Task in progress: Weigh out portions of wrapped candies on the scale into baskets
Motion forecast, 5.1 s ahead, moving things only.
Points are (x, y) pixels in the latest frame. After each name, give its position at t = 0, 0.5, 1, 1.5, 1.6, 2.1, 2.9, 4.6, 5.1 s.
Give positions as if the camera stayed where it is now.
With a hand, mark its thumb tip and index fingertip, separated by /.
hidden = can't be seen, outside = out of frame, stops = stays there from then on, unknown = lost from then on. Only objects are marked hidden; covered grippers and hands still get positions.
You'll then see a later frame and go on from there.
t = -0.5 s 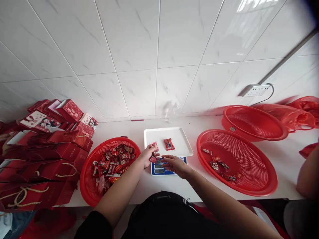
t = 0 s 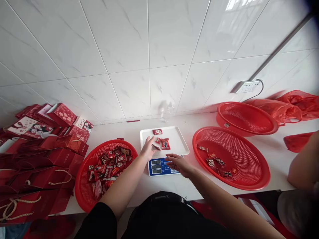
red plastic colander basket: (245, 119) (245, 119) (245, 119) (245, 119) (245, 119) (245, 119) (245, 119) (266, 106) (256, 112)
small red and white candy: hidden hidden hidden hidden (125, 158) (146, 142) (161, 135) hidden hidden
left hand: (154, 137)/(150, 136) (141, 140)/(143, 140) (128, 169)/(125, 161) (130, 160)/(130, 160) (127, 160)/(128, 160) (151, 145)/(150, 146) (166, 140)/(163, 133) unknown
right hand: (166, 157)/(166, 156) (164, 156)/(163, 154) (163, 164)/(163, 163) (164, 165)/(164, 164) (165, 165)/(165, 164) (164, 166)/(164, 164) (182, 165)/(180, 166) (233, 124)/(234, 122) (208, 123)/(215, 118)

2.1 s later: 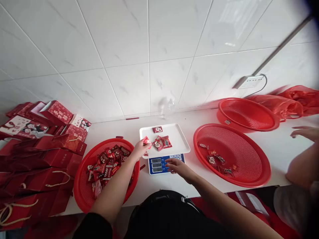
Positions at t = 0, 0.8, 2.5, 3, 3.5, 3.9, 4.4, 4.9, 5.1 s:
red plastic colander basket: (246, 115) (246, 115) (264, 106) (255, 110) (225, 119) (219, 130) (213, 133) stops
puffy red wrapped candy: (166, 142) (166, 142) (166, 142) (166, 142) (166, 142) (166, 142) (163, 139) (177, 130) hidden
small red and white candy: (146, 141) (162, 133) hidden hidden hidden hidden hidden hidden hidden
left hand: (152, 144)/(150, 144) (167, 138)/(164, 131) unknown
right hand: (166, 165)/(165, 163) (184, 164)/(181, 164) (235, 120)/(236, 119) (209, 119)/(216, 114) (211, 138)/(206, 137) (209, 151)/(204, 144) (155, 145)/(153, 139) (178, 129)/(176, 130) (196, 129)/(195, 125)

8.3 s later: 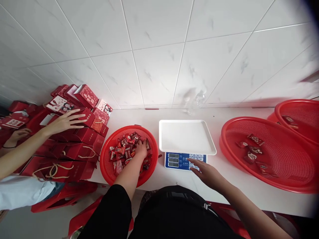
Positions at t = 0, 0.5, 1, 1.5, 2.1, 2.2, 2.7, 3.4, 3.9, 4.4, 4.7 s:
flat dark red candy packet: hidden (138, 141) (173, 137) (173, 131) stops
few red wrapped candies: hidden hidden (178, 147) (192, 139) stops
right hand: (191, 167)/(187, 159) (191, 166)/(186, 159) (183, 142)/(179, 141) (199, 137)/(200, 136) (184, 146)/(179, 140) (184, 147)/(179, 141) (185, 158)/(181, 155) (176, 170)/(173, 167) (187, 166)/(182, 162) (201, 165)/(195, 161) (203, 164)/(196, 160)

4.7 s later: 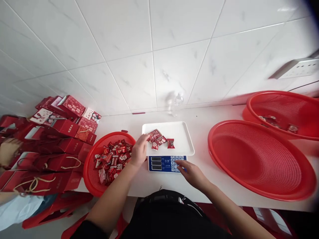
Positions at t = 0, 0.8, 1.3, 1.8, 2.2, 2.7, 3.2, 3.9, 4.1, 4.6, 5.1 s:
few red wrapped candies: (170, 143) (170, 143) (170, 143) (165, 141) (166, 136) (174, 132) (173, 139) (173, 139) (173, 137) (179, 133) (226, 156)
red and yellow candy packet: hidden hidden (164, 138) (163, 136) (168, 133) (175, 129) (184, 132) (238, 156) stops
right hand: (179, 166)/(174, 162) (181, 146)/(180, 139) (212, 161)/(210, 155) (159, 155)/(158, 138) (164, 139)/(161, 133) (181, 128)/(175, 127) (194, 127)/(188, 124) (177, 150)/(178, 139) (165, 150)/(163, 140) (182, 131)/(179, 129) (194, 140)/(196, 132)

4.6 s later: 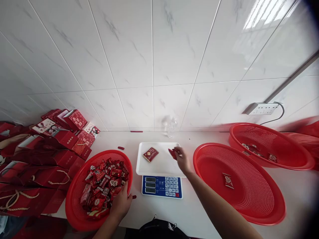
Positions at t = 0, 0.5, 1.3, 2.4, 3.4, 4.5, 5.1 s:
flat dark red candy packet: (151, 154) (151, 154) (187, 153) (209, 173) stops
few red wrapped candies: (173, 153) (219, 183) (219, 183) (219, 183) hidden hidden hidden
long red and gold candy bar: hidden hidden hidden (115, 174) (159, 163) (165, 155) (165, 155)
left hand: (129, 194)/(126, 182) (129, 194)/(127, 182) (126, 187)/(126, 181) (113, 173)/(116, 169) (118, 174)/(118, 167) (127, 182)/(128, 179) (110, 172)/(111, 166)
right hand: (176, 151)/(173, 149) (187, 161)/(189, 154) (187, 159)/(185, 155) (167, 184)/(166, 180) (159, 167)/(157, 165) (158, 186)/(156, 183) (158, 186)/(156, 182)

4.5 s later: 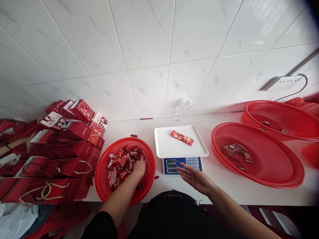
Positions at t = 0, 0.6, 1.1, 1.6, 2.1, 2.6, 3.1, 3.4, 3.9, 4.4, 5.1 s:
bunch of dark red wrapped candies: hidden (128, 157) (167, 143) (179, 143) (177, 143) (177, 143) (177, 143) (177, 143) (177, 143) (177, 143) (173, 141)
small red wrapped candy: hidden hidden hidden hidden hidden hidden (138, 161) (138, 156) (165, 143) (168, 136) (168, 136)
left hand: (149, 166)/(148, 162) (134, 157)/(132, 152) (173, 142)/(169, 137) (176, 149)/(178, 139) (138, 160)/(139, 157) (142, 173)/(142, 165) (140, 170)/(142, 167) (140, 159)/(139, 158) (167, 142)/(163, 138) (147, 155)/(148, 154) (148, 161)/(147, 160)
right hand: (184, 165)/(180, 163) (184, 165)/(180, 162) (189, 164)/(184, 162) (195, 160)/(191, 158) (177, 166)/(173, 164) (176, 193)/(171, 191) (175, 194)/(171, 191) (177, 192)/(171, 189) (178, 192)/(173, 188) (185, 152)/(182, 146) (167, 146)/(166, 136)

